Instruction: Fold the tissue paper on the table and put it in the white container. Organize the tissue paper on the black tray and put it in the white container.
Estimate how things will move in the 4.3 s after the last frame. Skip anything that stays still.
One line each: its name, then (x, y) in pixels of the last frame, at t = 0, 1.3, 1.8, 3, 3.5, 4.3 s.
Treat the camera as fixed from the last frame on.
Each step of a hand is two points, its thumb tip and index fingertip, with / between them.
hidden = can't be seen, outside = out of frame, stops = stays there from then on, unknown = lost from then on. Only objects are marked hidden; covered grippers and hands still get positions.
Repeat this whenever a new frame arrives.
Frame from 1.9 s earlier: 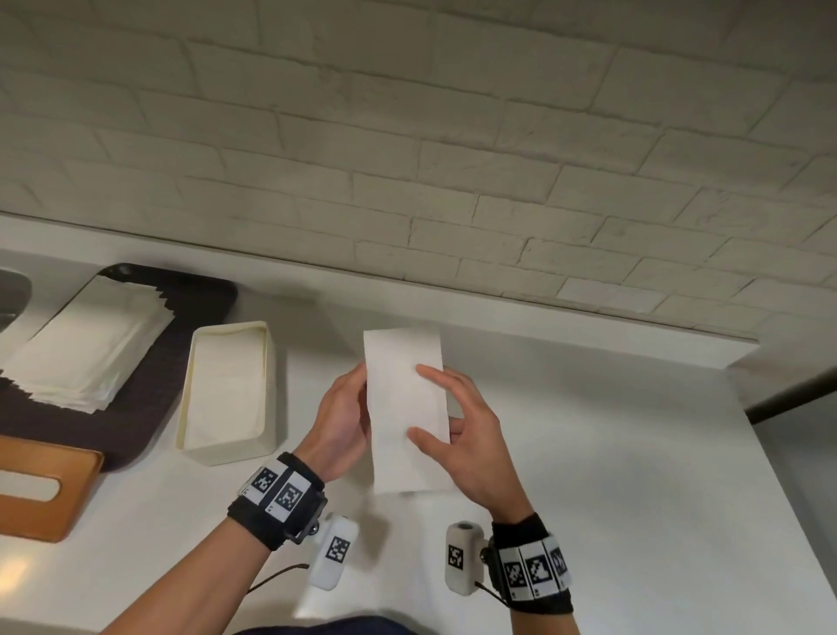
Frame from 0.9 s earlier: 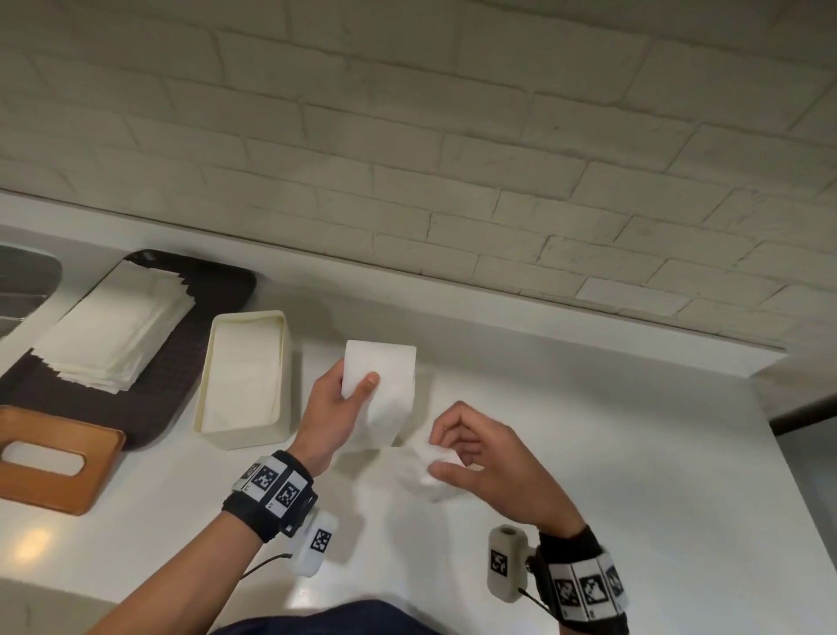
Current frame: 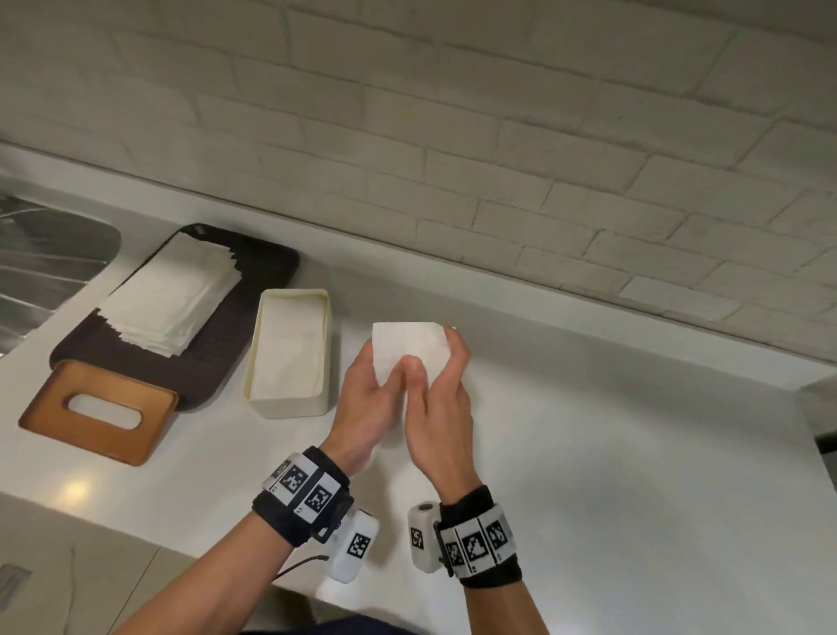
folded white tissue stack: (407, 360) (270, 336) (280, 344) stops
single folded white tissue: (409, 356) (270, 336) (280, 344) stops
bundle of white tissues: (171, 293) (171, 293) (171, 293) (170, 291) (183, 292) (163, 261)
left hand: (404, 357)/(407, 338) (278, 309)/(295, 304) (291, 367)/(323, 323) (133, 258)/(138, 262) (147, 281)/(149, 281) (133, 245)/(145, 229)
right hand: (419, 361)/(444, 330) (258, 360)/(260, 347) (230, 398)/(253, 371) (164, 272)/(190, 276) (156, 278)/(201, 282) (122, 243)/(176, 245)

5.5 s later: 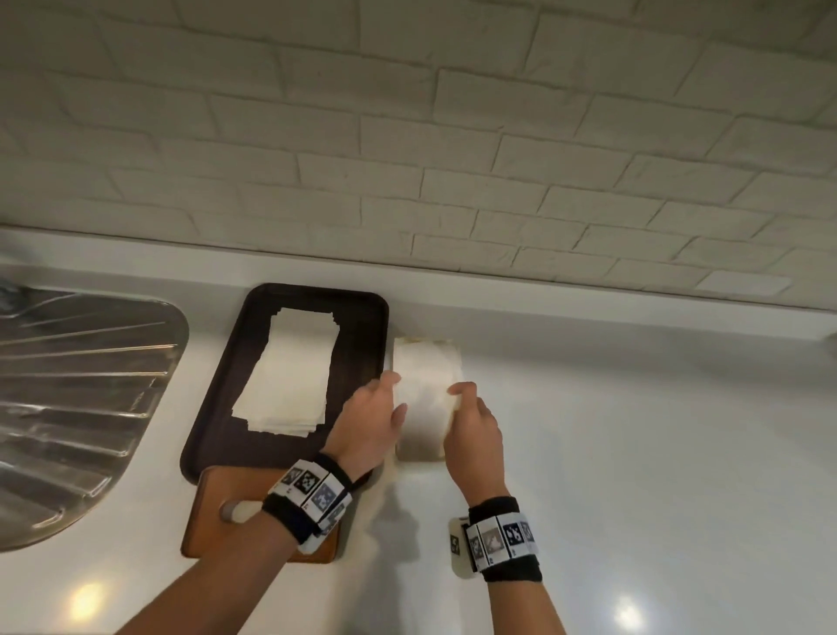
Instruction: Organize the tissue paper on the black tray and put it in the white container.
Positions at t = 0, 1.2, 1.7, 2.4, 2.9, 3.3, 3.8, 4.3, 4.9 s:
thick bundle of white tissues: (289, 372) (289, 372) (286, 367) (296, 353) (280, 361) (279, 341) (287, 340) (430, 354) (432, 390)
left hand: (407, 400)/(402, 376) (273, 350)/(279, 346) (278, 368)/(263, 376) (279, 370)/(299, 335) (260, 362)/(295, 336) (246, 346)/(242, 326) (272, 363)/(255, 321) (428, 319)/(435, 268) (426, 336)/(438, 320)
right hand: (467, 432)/(453, 395) (331, 373)/(338, 378) (298, 367)/(324, 373) (311, 383)/(353, 293) (296, 388)/(301, 360) (319, 358)/(349, 316) (313, 362)/(340, 306) (449, 406)/(472, 374) (456, 438)/(453, 422)

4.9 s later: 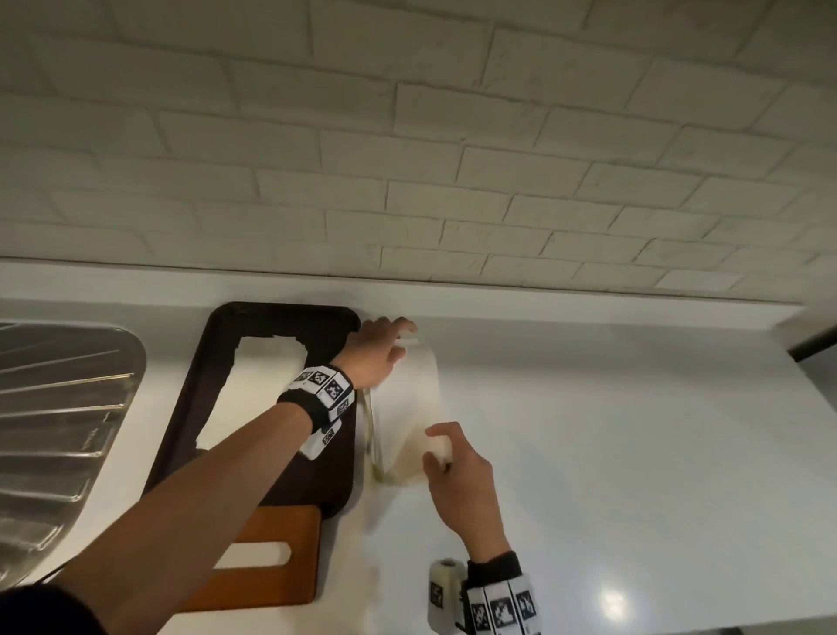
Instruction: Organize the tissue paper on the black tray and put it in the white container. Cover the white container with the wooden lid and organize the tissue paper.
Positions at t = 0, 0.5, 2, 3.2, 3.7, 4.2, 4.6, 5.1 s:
slotted wooden lid: (249, 556) (249, 556) (249, 556) (402, 413) stops
left hand: (400, 351)/(411, 334) (416, 391)/(415, 353) (233, 482)/(234, 464) (358, 373)/(359, 355) (411, 366)/(408, 348) (438, 362)/(412, 349) (412, 384)/(394, 354) (394, 384)/(384, 358)
right hand: (434, 455)/(431, 438) (397, 460)/(388, 430) (346, 530)/(353, 532) (369, 473)/(388, 421) (375, 477)/(394, 427) (367, 471)/(390, 405) (413, 460)/(438, 411) (423, 380)/(421, 348)

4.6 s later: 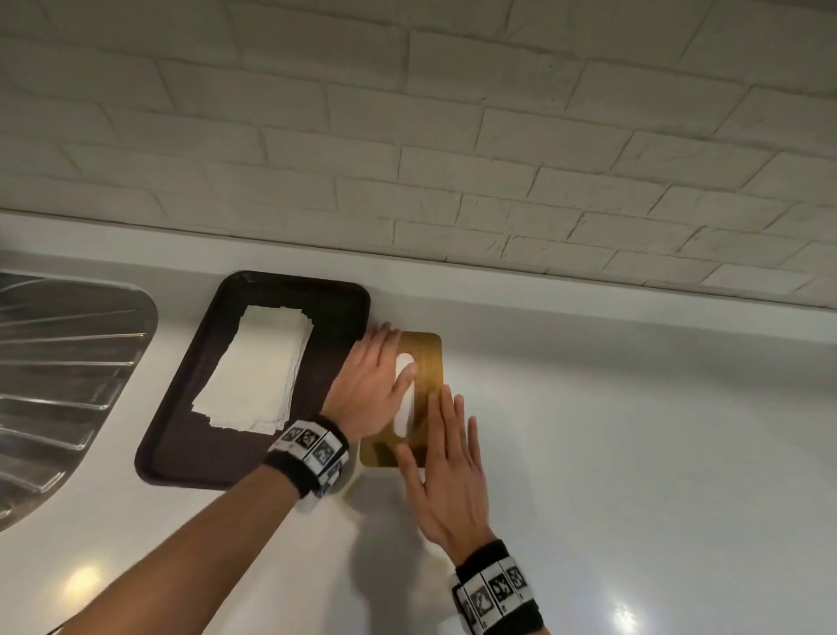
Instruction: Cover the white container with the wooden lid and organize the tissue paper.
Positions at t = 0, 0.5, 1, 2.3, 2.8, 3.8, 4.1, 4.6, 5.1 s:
thick bundle of white tissues: (405, 397) (405, 397) (403, 387) (404, 390) (403, 394) (406, 397) (406, 386) (405, 376) (398, 372)
left hand: (411, 365)/(396, 333) (393, 364)/(387, 337) (390, 363)/(391, 330) (390, 365)/(391, 332) (387, 361)/(392, 330) (389, 364)/(390, 331) (383, 367)/(388, 349) (407, 397)/(397, 391) (399, 417)/(395, 409)
right hand: (402, 445)/(436, 397) (424, 363)/(427, 329) (401, 394)/(397, 381) (407, 385)/(412, 375) (411, 401)/(397, 378) (403, 352)/(404, 341) (387, 348)/(421, 356) (414, 332)/(422, 347) (407, 332)/(420, 344)

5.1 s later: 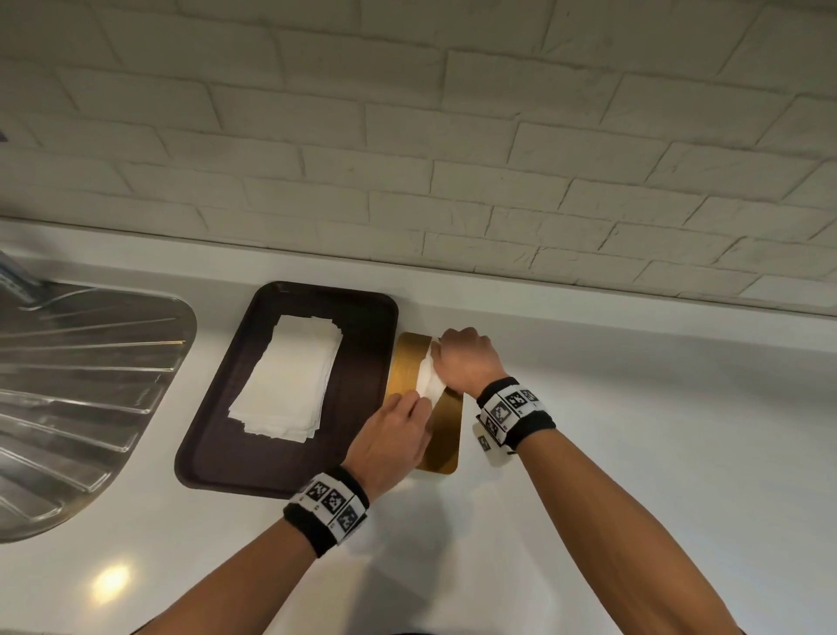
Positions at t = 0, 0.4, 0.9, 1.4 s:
right hand: (437, 343)/(450, 355) (417, 355)/(450, 346) (443, 325)/(428, 310) (445, 353)/(410, 351)

